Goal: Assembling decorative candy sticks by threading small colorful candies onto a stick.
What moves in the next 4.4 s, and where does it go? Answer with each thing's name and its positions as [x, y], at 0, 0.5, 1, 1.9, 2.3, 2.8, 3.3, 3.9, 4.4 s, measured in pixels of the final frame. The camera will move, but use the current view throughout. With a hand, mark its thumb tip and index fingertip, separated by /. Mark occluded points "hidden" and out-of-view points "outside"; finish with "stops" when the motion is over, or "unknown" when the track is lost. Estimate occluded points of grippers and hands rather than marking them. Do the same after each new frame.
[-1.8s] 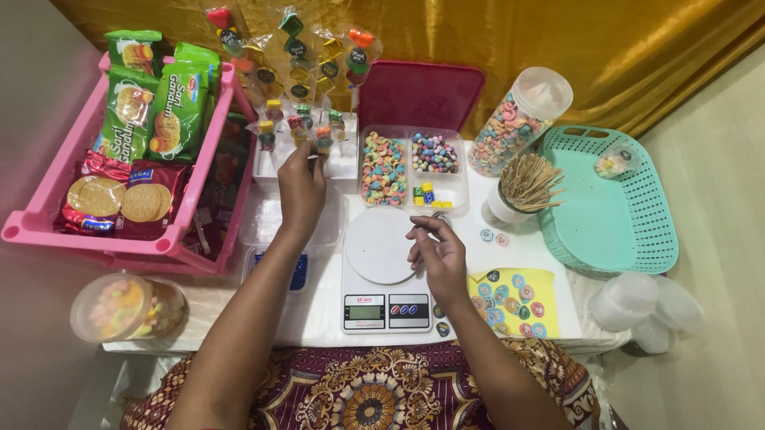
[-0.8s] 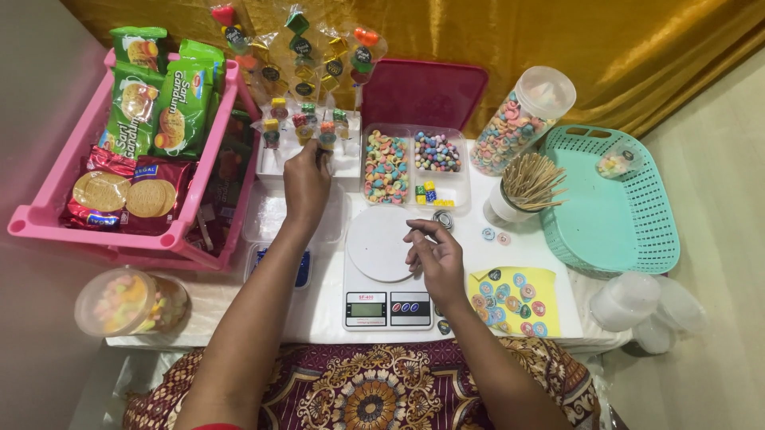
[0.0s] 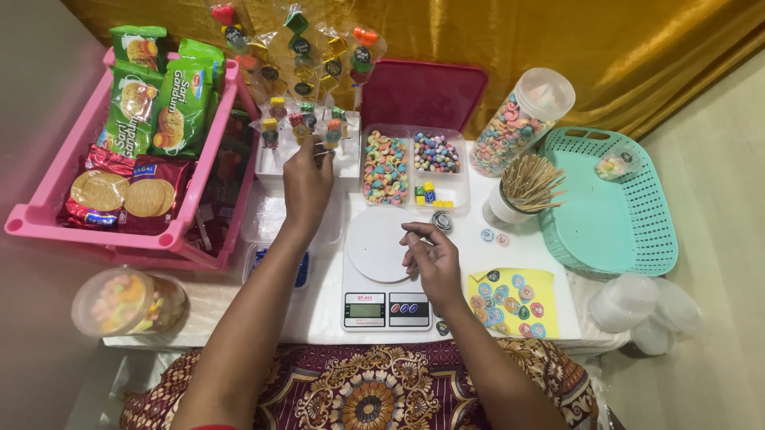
small clear plastic bag: hidden hidden hidden hidden hidden hidden [310, 210] [323, 198] [331, 156]
left hand: [328, 157]/[321, 141] [333, 159]/[305, 135] [343, 142]/[329, 111] [334, 132]/[329, 115] [342, 137]/[333, 109] [322, 201]/[312, 199] [312, 210]/[306, 205] [324, 184]/[327, 179] [329, 145]/[335, 143]

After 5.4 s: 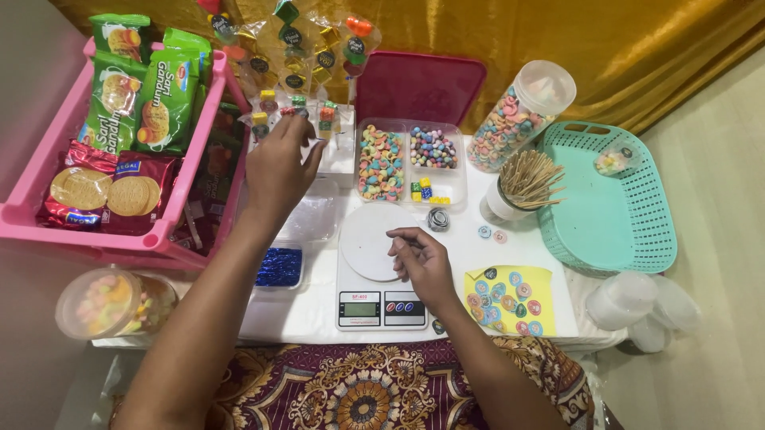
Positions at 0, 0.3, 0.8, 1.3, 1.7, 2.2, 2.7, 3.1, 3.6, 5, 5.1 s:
small clear plastic bag: [311, 153] [317, 190] [319, 155] [323, 118] [325, 117] [324, 118] [327, 121] [325, 123] [325, 123] stops
left hand: [323, 145]/[311, 137] [309, 186]/[313, 176] [311, 153]/[319, 145] [316, 127]/[325, 123] [320, 120]/[324, 123] [316, 119]/[321, 98] [319, 126]/[322, 117] [311, 127]/[319, 114] [308, 122]/[315, 118] [298, 123]/[317, 106] [295, 121]/[313, 106]
right hand: [397, 240]/[388, 236] [393, 242]/[386, 238] [397, 238]/[388, 232] [353, 168]/[349, 147] [330, 146]/[335, 128] [330, 140]/[334, 125] [335, 133]/[340, 123] [332, 130]/[332, 123] [333, 130]/[333, 128] [341, 140]/[340, 131] [343, 145]/[343, 133]

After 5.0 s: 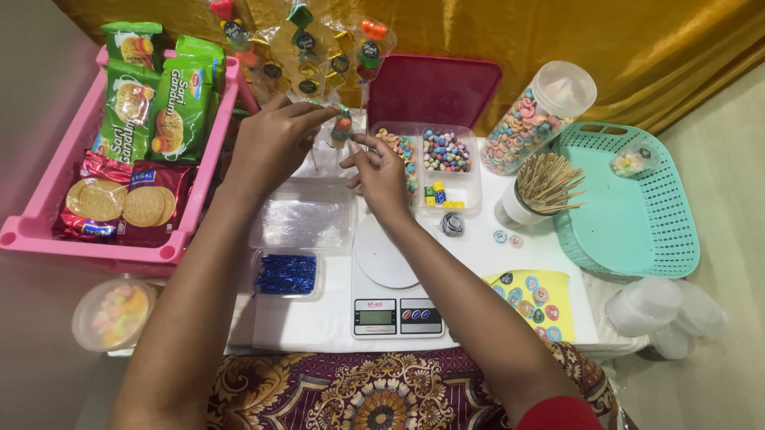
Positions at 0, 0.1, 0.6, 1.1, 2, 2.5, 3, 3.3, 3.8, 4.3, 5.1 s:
wooden skewer: hidden hidden hidden hidden hidden hidden hidden [559, 174] [568, 161] [574, 143] [424, 211]
blue wrapped candy: [440, 196] [440, 196] [440, 196] [440, 196] [440, 196] [440, 196] [440, 196] [440, 196] hidden hidden [406, 189]
left hand: [312, 130]/[331, 113] [309, 129]/[328, 113] [317, 139]/[350, 112] [310, 138]/[335, 104] [340, 187]/[353, 168] [361, 224]/[371, 214] [365, 229]/[374, 220] [393, 216]/[397, 205] [436, 188]/[442, 191] [447, 172]/[452, 161] [402, 197]/[399, 178]
right hand: [355, 147]/[353, 138] [357, 152]/[357, 140] [396, 183]/[390, 169] [438, 195]/[433, 183] [479, 188]/[474, 179] [571, 180]/[570, 168] [545, 177]/[548, 169] [593, 190]/[602, 181] [552, 196]/[538, 184] [517, 190]/[529, 180] [464, 218]/[445, 212]

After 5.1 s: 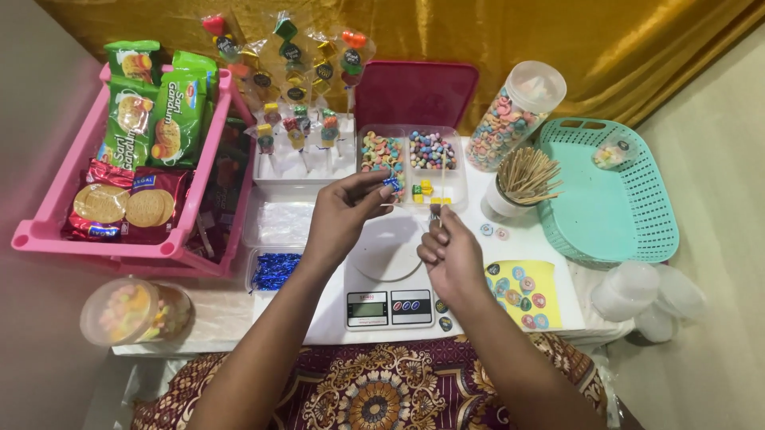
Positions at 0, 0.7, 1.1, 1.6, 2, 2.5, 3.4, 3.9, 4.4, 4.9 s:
wooden skewer: [412, 207] [399, 228] [396, 225] [397, 227] [393, 227] stops
blue wrapped candy: [392, 184] [385, 186] [386, 188] [391, 197] [381, 191] [379, 193] [376, 191] [374, 190] [373, 194] [377, 198]
left hand: [389, 192]/[386, 175] [384, 191]/[381, 178] [384, 192]/[382, 180] [387, 200]/[386, 191] [378, 193]/[376, 184] [376, 192]/[375, 184] [374, 191]/[372, 187] [368, 191]/[370, 184] [368, 187]/[368, 178] [374, 195]/[374, 190]
right hand: [450, 212]/[432, 206] [410, 252]/[393, 250] [410, 252]/[393, 250] [410, 252]/[394, 250] [407, 255]/[390, 253] stops

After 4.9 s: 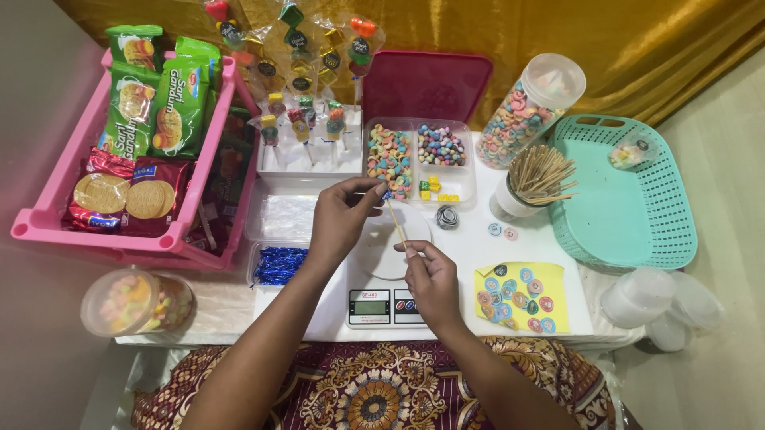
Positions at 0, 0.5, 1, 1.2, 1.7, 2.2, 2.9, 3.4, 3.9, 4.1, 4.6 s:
wooden skewer: [396, 223] [404, 225] [415, 225] [420, 222] [433, 215] [435, 212] [422, 219] [415, 223] [419, 223] [426, 220] [438, 216]
blue wrapped candy: [385, 193] [402, 207] [414, 219] [418, 219] [434, 218] [436, 216] [422, 217] [414, 219] [418, 218] [425, 219] [439, 218]
yellow wrapped candy: [443, 197] [443, 197] [443, 197] [443, 197] [445, 185] [446, 174] [407, 179] [409, 193] [416, 205] [424, 204] [439, 202]
yellow wrapped candy: [454, 198] [454, 198] [454, 198] [454, 198] [454, 198] [454, 198] [454, 198] [454, 198] [454, 198] [454, 198] [438, 193]
left hand: [382, 191]/[382, 186] [400, 205]/[388, 183] [407, 205]/[402, 196] [405, 192]/[405, 186] [441, 190]/[445, 190] [445, 179]/[451, 166] [404, 176]/[406, 166] [406, 192]/[407, 185] [414, 200]/[400, 169] [405, 182]/[405, 171] [453, 189]/[452, 185]
right hand: [412, 253]/[395, 251] [417, 253]/[401, 249] [423, 250]/[408, 243] [426, 248]/[410, 243] [438, 248]/[422, 240] [439, 248]/[423, 238] [429, 248]/[413, 241] [425, 250]/[408, 243] [427, 247]/[413, 241] [432, 247]/[415, 240] [442, 245]/[426, 236]

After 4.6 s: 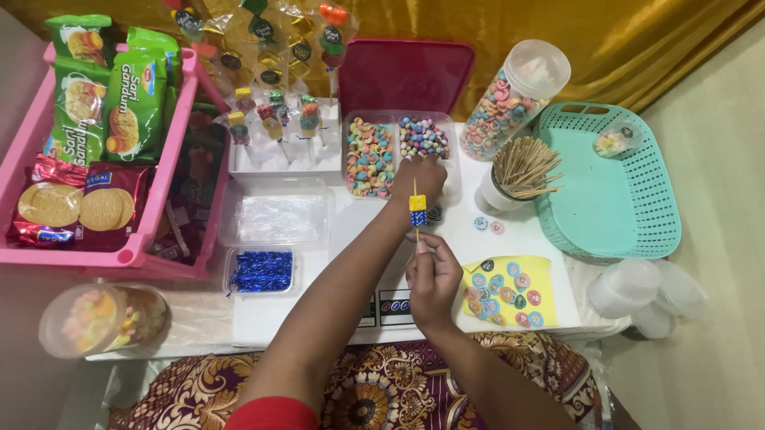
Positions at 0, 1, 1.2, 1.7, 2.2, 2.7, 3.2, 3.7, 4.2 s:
wooden skewer: [417, 216] [394, 222] [393, 223] [394, 223] [399, 222] [405, 218] stops
blue wrapped candy: [418, 217] [394, 224] [393, 223] [394, 223] [398, 220] [405, 216] stops
yellow wrapped candy: [417, 203] [392, 211] [389, 210] [392, 211] [396, 207] [403, 203] stops
yellow wrapped candy: [417, 192] [381, 181] [383, 186] [388, 199] [394, 192] [402, 189] stops
small clear plastic bag: hidden hidden hidden hidden hidden hidden [282, 219] [279, 199] [307, 192]
left hand: [435, 183]/[434, 179] [375, 179]/[377, 171] [378, 185]/[382, 176] [382, 199]/[385, 178] [396, 232]/[390, 181] [387, 212]/[374, 159] [273, 232]/[276, 217] [264, 205]/[274, 191] [297, 184]/[283, 156]
right hand: [422, 246]/[406, 237] [404, 254]/[388, 246] [403, 254]/[387, 246] [403, 253]/[387, 245] [407, 251]/[391, 243] [412, 246]/[397, 237] stops

